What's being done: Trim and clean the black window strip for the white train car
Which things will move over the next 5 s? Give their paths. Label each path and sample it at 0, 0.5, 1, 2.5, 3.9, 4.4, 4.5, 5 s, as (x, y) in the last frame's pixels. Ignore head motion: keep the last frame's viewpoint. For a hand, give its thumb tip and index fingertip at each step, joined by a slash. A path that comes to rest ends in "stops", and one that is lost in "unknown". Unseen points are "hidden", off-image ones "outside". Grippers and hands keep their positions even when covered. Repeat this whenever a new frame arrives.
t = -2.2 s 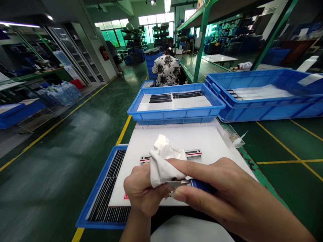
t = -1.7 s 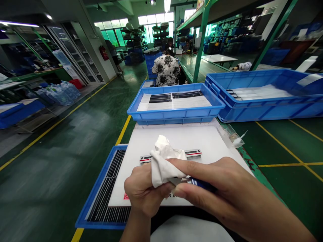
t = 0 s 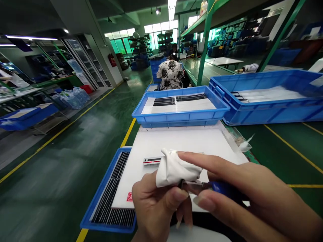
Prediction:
white cleaning cloth: (174, 169) (171, 176) (172, 175) (174, 173) stops
blue utility knife: (215, 187) (209, 194) (208, 193) (209, 193) (207, 193) stops
left hand: (182, 187)/(191, 186) (183, 199)/(183, 197) (186, 203)/(183, 207) (188, 195)/(184, 208) (187, 197)/(186, 202) (186, 198)/(182, 207) (186, 198)/(182, 208) (188, 195)/(183, 203)
right hand: (198, 194)/(182, 160) (187, 198)/(167, 176) (187, 199)/(166, 170) (185, 202)/(165, 172) (183, 202)/(165, 174) (183, 200)/(163, 172) stops

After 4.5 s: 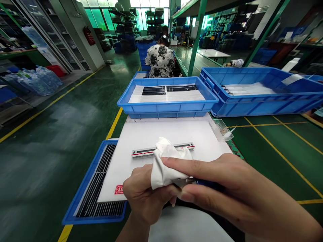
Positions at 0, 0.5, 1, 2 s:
left hand: (182, 192)/(176, 200) (184, 188)/(177, 195) (186, 194)/(180, 196) (187, 192)/(176, 192)
right hand: (179, 193)/(156, 164) (179, 192)/(158, 165) (180, 191)/(159, 168) (180, 193)/(158, 174)

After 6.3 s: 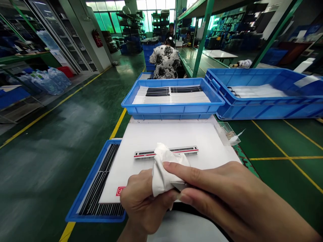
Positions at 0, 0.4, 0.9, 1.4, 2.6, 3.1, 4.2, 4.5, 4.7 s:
blue utility knife: (192, 188) (190, 190) (190, 192) (188, 191) hidden (188, 194) hidden hidden hidden
left hand: (180, 189)/(171, 202) (182, 196)/(174, 202) (181, 199)/(175, 203) (183, 201)/(175, 201) (182, 200)/(172, 205) (182, 204)/(170, 209) unknown
right hand: (185, 189)/(163, 171) (184, 197)/(162, 171) (184, 203)/(163, 186) (180, 197)/(161, 181) unknown

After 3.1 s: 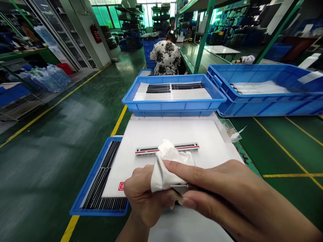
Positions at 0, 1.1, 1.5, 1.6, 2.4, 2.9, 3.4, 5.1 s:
white cleaning cloth: (167, 169) hidden hidden hidden hidden hidden hidden (186, 175)
blue utility knife: (190, 187) hidden hidden hidden hidden hidden hidden (208, 160)

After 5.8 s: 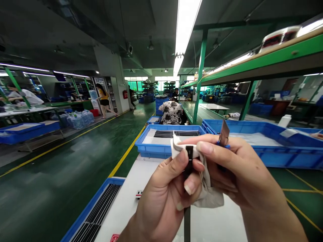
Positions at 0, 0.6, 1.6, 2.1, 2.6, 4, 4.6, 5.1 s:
white cleaning cloth: (203, 178) (211, 193) (168, 184) (173, 188) (178, 191) (171, 199) stops
blue utility knife: (223, 143) (242, 142) hidden hidden (208, 209) (191, 216) stops
black window strip: (188, 188) (187, 209) hidden hidden (179, 208) (177, 216) (175, 215) (175, 214)
left hand: (189, 149)/(202, 170) (193, 149)/(213, 178) (174, 185)/(179, 208) unknown

